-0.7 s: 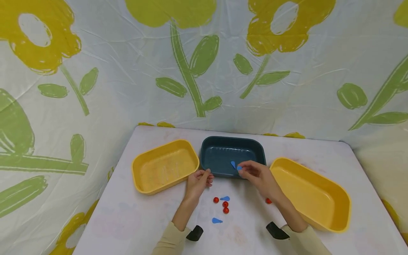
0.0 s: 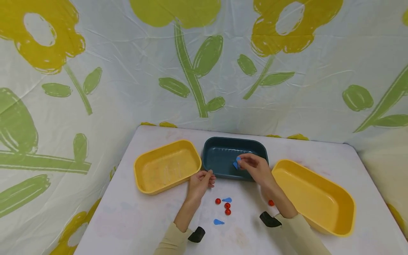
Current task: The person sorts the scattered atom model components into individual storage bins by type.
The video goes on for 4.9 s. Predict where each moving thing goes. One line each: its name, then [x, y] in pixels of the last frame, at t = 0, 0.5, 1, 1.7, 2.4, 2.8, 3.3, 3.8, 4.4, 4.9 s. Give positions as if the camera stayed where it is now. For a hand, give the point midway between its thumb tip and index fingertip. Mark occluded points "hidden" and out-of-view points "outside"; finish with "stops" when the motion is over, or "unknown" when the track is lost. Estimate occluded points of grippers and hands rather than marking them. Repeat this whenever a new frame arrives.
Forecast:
blue teardrop-shaped plastic piece: [238, 159] [234, 156] [230, 160] [228, 165] stops
right hand: [245, 159] [241, 158] [237, 159] [236, 164] [236, 163] [238, 163] [242, 163] [243, 167] [241, 177] [240, 188]

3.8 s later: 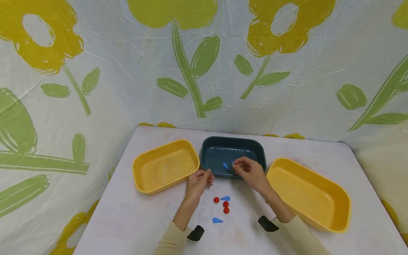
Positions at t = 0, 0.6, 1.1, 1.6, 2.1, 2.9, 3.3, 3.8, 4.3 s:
blue teardrop-shaped plastic piece: [226, 198] [226, 198] [226, 198] [226, 198] [225, 199] [227, 197] [228, 193] [229, 186] [231, 175]
right hand: [241, 166] [239, 176] [238, 186] [234, 194] [232, 197] [234, 197] [236, 194] [238, 187] [239, 178]

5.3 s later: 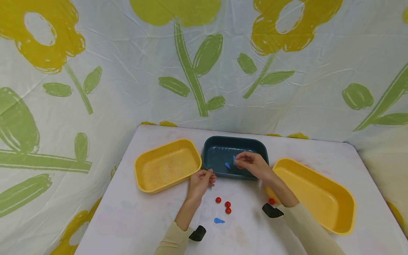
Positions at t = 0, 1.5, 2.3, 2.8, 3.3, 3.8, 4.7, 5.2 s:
right hand: [242, 161] [241, 165] [242, 164] [245, 164] [244, 167] [241, 177] [235, 193] [230, 204]

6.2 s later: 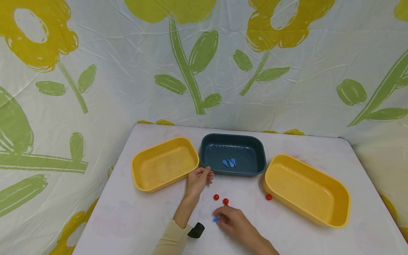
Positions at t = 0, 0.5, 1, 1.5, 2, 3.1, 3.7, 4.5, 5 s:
blue teardrop-shaped plastic piece: [217, 219] [218, 220] [221, 212] [223, 201] [226, 189] [233, 163] [236, 155] [236, 156] [234, 161]
right hand: [222, 220] [223, 222] [226, 214] [229, 203] [232, 191] [240, 165] [243, 156] [243, 155] [242, 160]

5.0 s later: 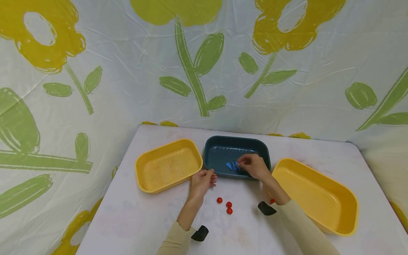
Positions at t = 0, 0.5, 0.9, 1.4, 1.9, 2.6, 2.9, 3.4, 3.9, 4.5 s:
blue teardrop-shaped plastic piece: [238, 164] [237, 169] stops
left hand: [221, 172] [221, 172] [221, 172] [221, 172] [221, 172] [222, 177] [222, 181] [222, 187] [223, 192] [226, 196]
right hand: [246, 163] [245, 168] [246, 168] [248, 167] [251, 167] [256, 171] [260, 177] [270, 186] [280, 196] [295, 208]

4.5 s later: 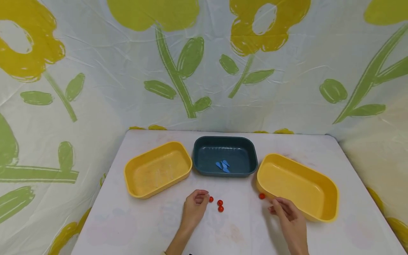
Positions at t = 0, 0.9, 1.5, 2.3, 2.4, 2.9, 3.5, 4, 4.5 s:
small red atom ball: [211, 199] [211, 199] [211, 198] [215, 195] [217, 194] [225, 186] [235, 178] [246, 171] [262, 169]
left hand: [215, 194] [218, 196] [220, 196] [223, 193] [224, 192] [232, 184] [243, 175] [254, 170] [270, 169]
right hand: [280, 200] [292, 202] [296, 200] stops

